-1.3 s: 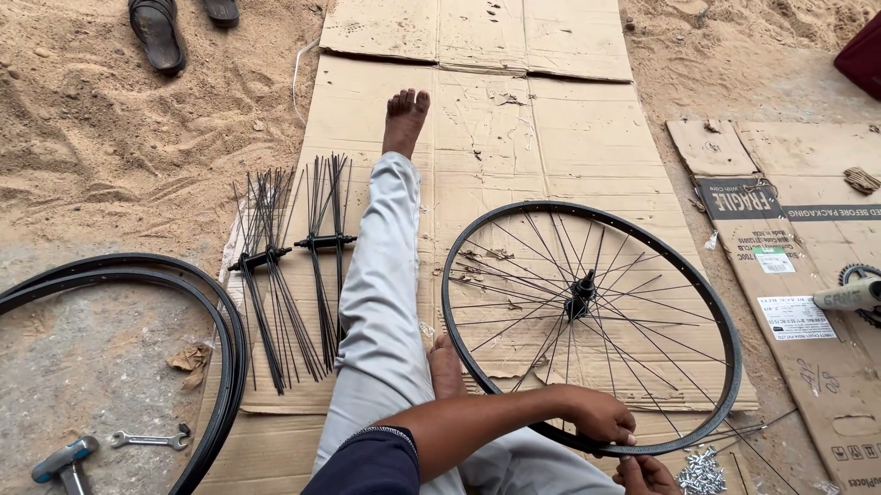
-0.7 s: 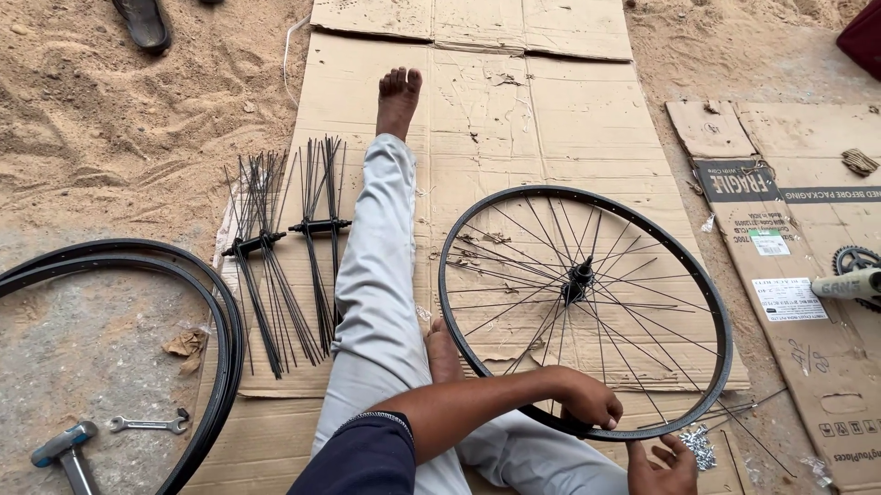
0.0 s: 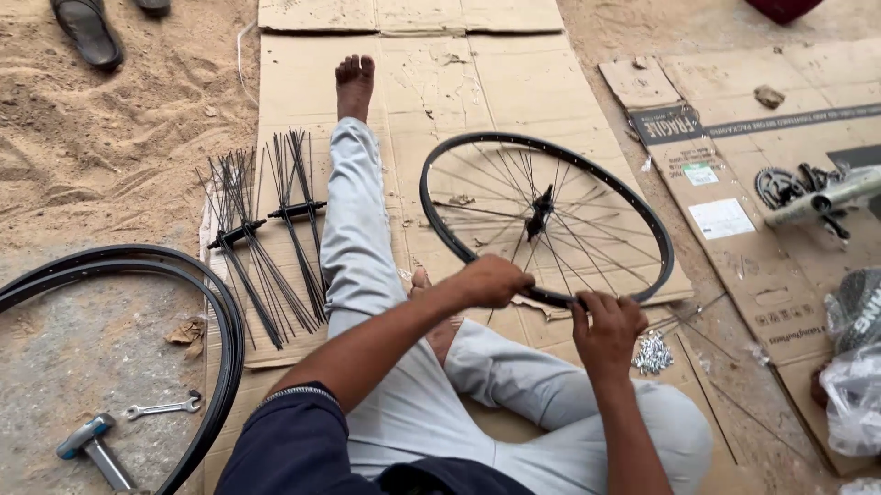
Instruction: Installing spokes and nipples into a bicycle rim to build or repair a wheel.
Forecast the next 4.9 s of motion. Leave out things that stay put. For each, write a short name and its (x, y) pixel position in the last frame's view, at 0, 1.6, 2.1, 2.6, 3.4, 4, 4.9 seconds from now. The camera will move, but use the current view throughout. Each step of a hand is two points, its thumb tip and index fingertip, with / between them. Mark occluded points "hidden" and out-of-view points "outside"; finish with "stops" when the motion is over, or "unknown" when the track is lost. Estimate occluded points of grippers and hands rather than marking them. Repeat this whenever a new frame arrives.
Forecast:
partly laced black bicycle wheel: (544, 216) (549, 231) (547, 230) (551, 241) (553, 224) (525, 217) (528, 190)
right hand: (572, 308)/(580, 297) (554, 341)/(559, 332) (554, 340)/(558, 330) (565, 355)/(568, 346) (549, 340)/(557, 329) (544, 355)/(545, 339) (535, 249)/(542, 263)

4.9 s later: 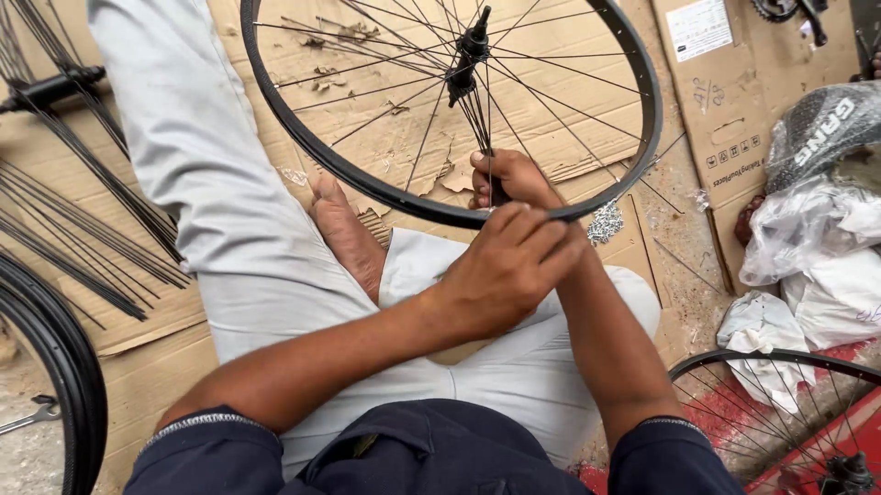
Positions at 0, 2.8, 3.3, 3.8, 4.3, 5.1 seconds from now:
partly laced black bicycle wheel: (461, 69) (446, 91) (459, 94) (466, 109) (443, 132) (475, 153)
left hand: (536, 269)/(569, 239) (442, 103)/(448, 113) unknown
right hand: (477, 150)/(489, 171) (484, 185)/(474, 201) (473, 211)/(483, 206) (487, 223)/(491, 227) (474, 274)/(474, 276) (502, 274)/(499, 274)

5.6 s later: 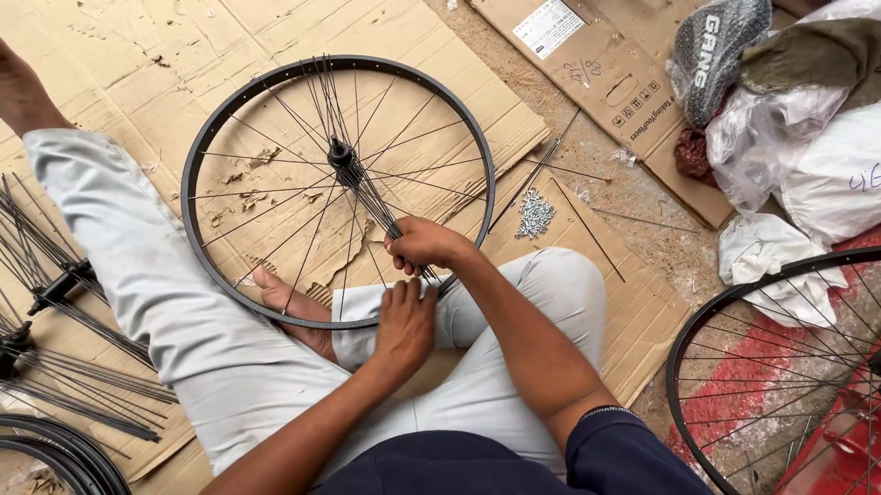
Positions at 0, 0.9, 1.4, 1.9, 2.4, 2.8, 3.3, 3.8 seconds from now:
partly laced black bicycle wheel: (341, 176) (333, 171) (340, 206) (342, 207) (342, 212) (339, 213) (323, 200) (333, 215)
left hand: (425, 308)/(425, 292) (438, 302)/(439, 273) (313, 319)/(328, 299) (359, 306)/(364, 288) (388, 322)/(385, 301) (385, 316)/(382, 298) (337, 212)/(351, 203) (355, 218)/(366, 206)
right hand: (391, 247)/(391, 249) (387, 235)/(386, 238) (374, 225)/(374, 229) (367, 225)/(369, 228) (367, 224)/(369, 229) (367, 221)/(368, 224) (368, 262)/(378, 263) (478, 222)/(466, 205)

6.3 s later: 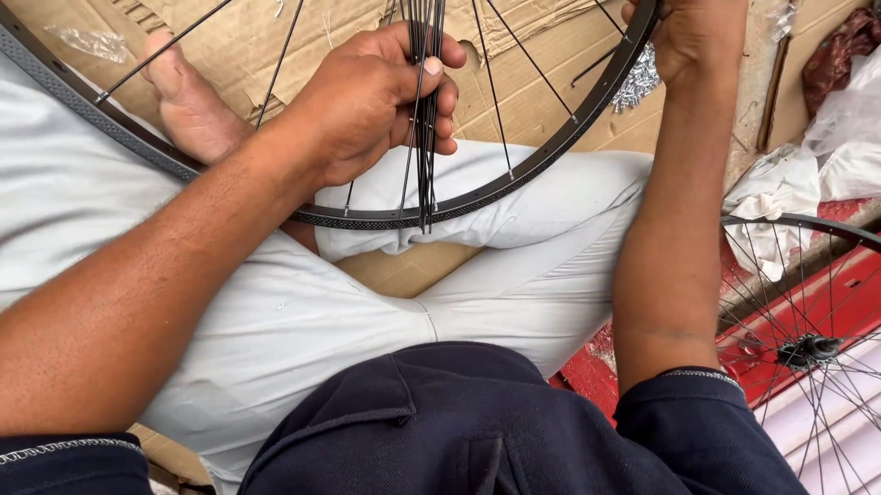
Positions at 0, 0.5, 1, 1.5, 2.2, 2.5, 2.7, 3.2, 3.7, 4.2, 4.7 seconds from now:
partly laced black bicycle wheel: (351, 34) (355, 30) (349, 30) (371, 12) outside outside outside outside outside outside outside
left hand: (438, 64)/(460, 61) (433, 60)/(456, 60) (433, 55)/(453, 56) (453, 85)/(447, 54) outside outside outside outside outside outside/(463, 23) (469, 16)/(459, 26)

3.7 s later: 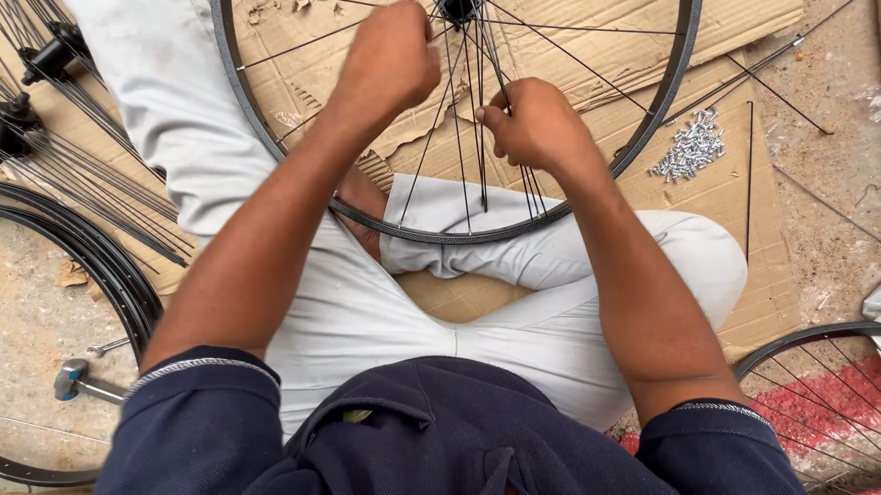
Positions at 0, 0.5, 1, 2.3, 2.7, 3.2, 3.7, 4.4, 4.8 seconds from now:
partly laced black bicycle wheel: (457, 28) (440, 27) (435, 22) (410, 91) (419, 86) (429, 76) (431, 73) outside outside
left hand: (420, 44)/(418, 34) (488, 41)/(485, 62) (491, 57)/(487, 66) (530, 102)/(526, 107) (552, 129)/(559, 140) (551, 122)/(551, 138) (549, 121)/(549, 139) (555, 158)/(550, 169) (556, 158)/(553, 170)
right hand: (478, 115)/(492, 133) (488, 74)/(497, 94) (454, 141)/(493, 56) (695, 122)/(701, 113) (684, 114)/(684, 106) (702, 105)/(702, 97) (570, 159)/(578, 153) (563, 175)/(572, 164) (560, 177)/(562, 169)

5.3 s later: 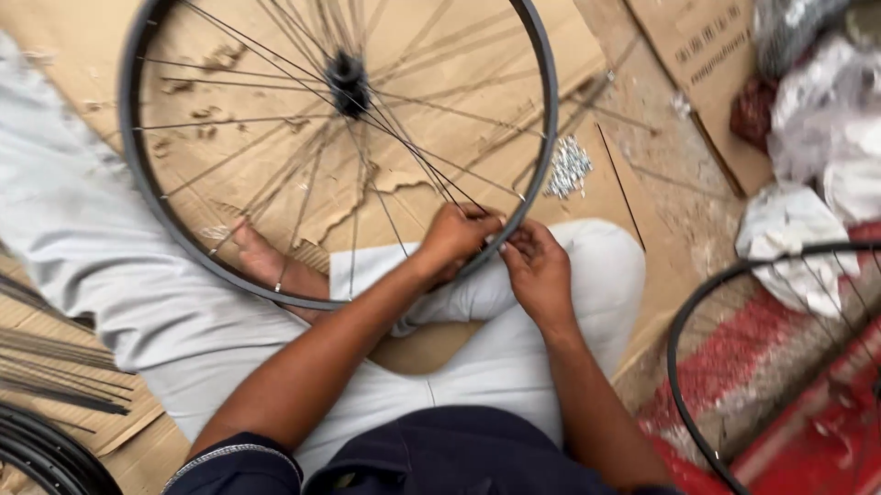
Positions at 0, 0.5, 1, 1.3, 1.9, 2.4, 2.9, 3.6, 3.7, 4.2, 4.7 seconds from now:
partly laced black bicycle wheel: (344, 94) (316, 85) (348, 116) (349, 126) (339, 125) (343, 115) (345, 115) (347, 112) (346, 111) (348, 109) (343, 91)
left hand: (502, 218)/(500, 225) (467, 222)/(460, 224) (495, 232)/(481, 240) (498, 236)/(484, 244) (499, 236)/(484, 244) (497, 226)/(489, 227) (498, 228)/(489, 234) (499, 221)/(489, 229) (497, 220)/(489, 225) (495, 215)/(484, 221) (484, 209)/(453, 229)
right hand: (507, 246)/(512, 223) (523, 150)/(527, 141) (527, 165)/(528, 155) (530, 169)/(530, 162) (573, 205)/(572, 194) (503, 240)/(506, 235) (500, 239)/(504, 236) (497, 242)/(503, 233) (496, 241)/(503, 230) (491, 243)/(500, 229) (498, 235)/(502, 222)

